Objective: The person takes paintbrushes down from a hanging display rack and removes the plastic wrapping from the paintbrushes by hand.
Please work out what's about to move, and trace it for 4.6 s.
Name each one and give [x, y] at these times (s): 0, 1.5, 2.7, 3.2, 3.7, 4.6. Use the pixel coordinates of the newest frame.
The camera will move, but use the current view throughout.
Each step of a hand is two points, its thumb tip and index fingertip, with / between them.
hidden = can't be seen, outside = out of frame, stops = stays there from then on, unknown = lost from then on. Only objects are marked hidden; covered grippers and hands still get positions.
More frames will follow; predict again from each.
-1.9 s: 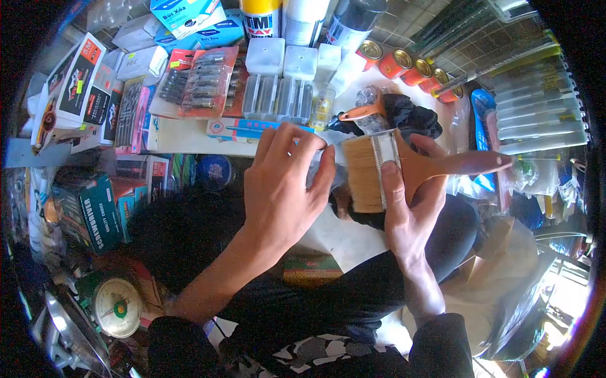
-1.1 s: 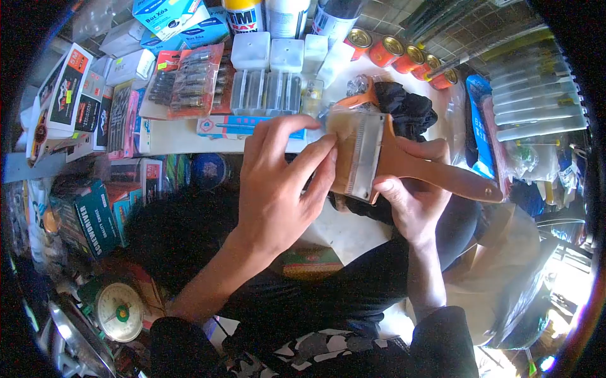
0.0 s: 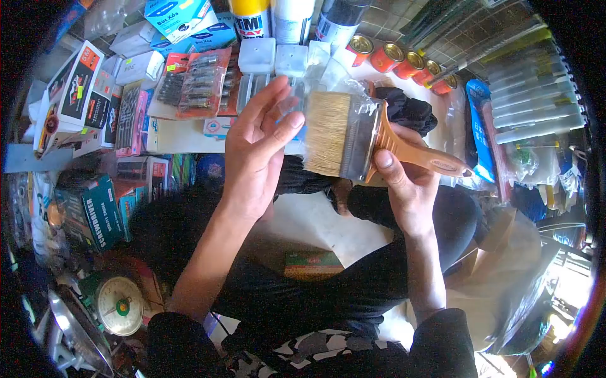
wide paintbrush with orange handle: [374, 142] [365, 131] [371, 154] [375, 160] [380, 143] [360, 178]
clear plastic brush sleeve: [312, 109] [304, 112] [346, 121] [348, 123] [362, 115] [339, 122]
left hand: [297, 117]/[281, 80] [316, 131]/[285, 100] [323, 152]/[324, 135] [324, 148]/[325, 135] [339, 156]/[338, 145] [340, 160]/[340, 143]
right hand: [380, 156]/[383, 125] [376, 140]/[363, 121] [346, 183]/[372, 119] [344, 180]/[368, 125] [366, 148]/[395, 116] [379, 143]/[332, 156]

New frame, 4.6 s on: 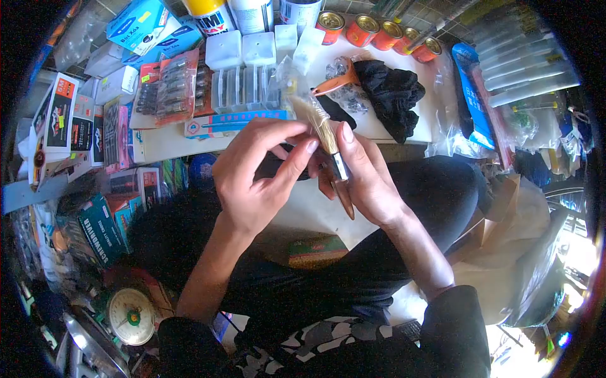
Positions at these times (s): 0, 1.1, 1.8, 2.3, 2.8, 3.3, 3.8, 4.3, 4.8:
wide paintbrush with orange handle: [335, 159] [339, 128] [348, 111] [329, 121] [322, 123] [307, 92] [303, 93] [279, 85] [267, 102]
clear plastic brush sleeve: [303, 102] [319, 102] [337, 86] [313, 94] [309, 88] [283, 62] [289, 62] [301, 72] [293, 101]
left hand: [310, 142]/[304, 124] [314, 146]/[302, 127] [309, 137]/[302, 123] [289, 117]/[294, 101] [277, 111]/[283, 91] [262, 108]/[273, 87] [265, 107]/[278, 98] [280, 112]/[288, 103] [282, 109]/[287, 110]
right hand: [349, 117]/[306, 139] [318, 147]/[338, 103] [338, 125]/[369, 85] [352, 117]/[353, 97] [339, 139]/[353, 80] [335, 136]/[343, 96] [315, 147]/[323, 130] [345, 113]/[338, 97] [306, 121]/[312, 100]

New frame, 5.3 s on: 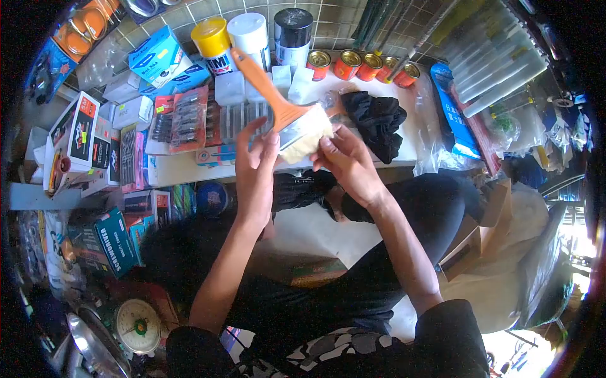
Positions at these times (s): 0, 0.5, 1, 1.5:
wide paintbrush with orange handle: [289, 115] [265, 123] [281, 142] [298, 145]
clear plastic brush sleeve: [307, 135] [294, 129] [308, 131] [324, 133]
black cloth: [376, 121] [373, 115] [320, 111] [344, 128]
left hand: [273, 134]/[268, 123] [272, 140]/[266, 126] [296, 160]/[295, 143] [304, 164]/[295, 143]
right hand: [325, 138]/[315, 134] [372, 128]/[390, 115] [307, 117]/[304, 96] [353, 115]/[335, 118]

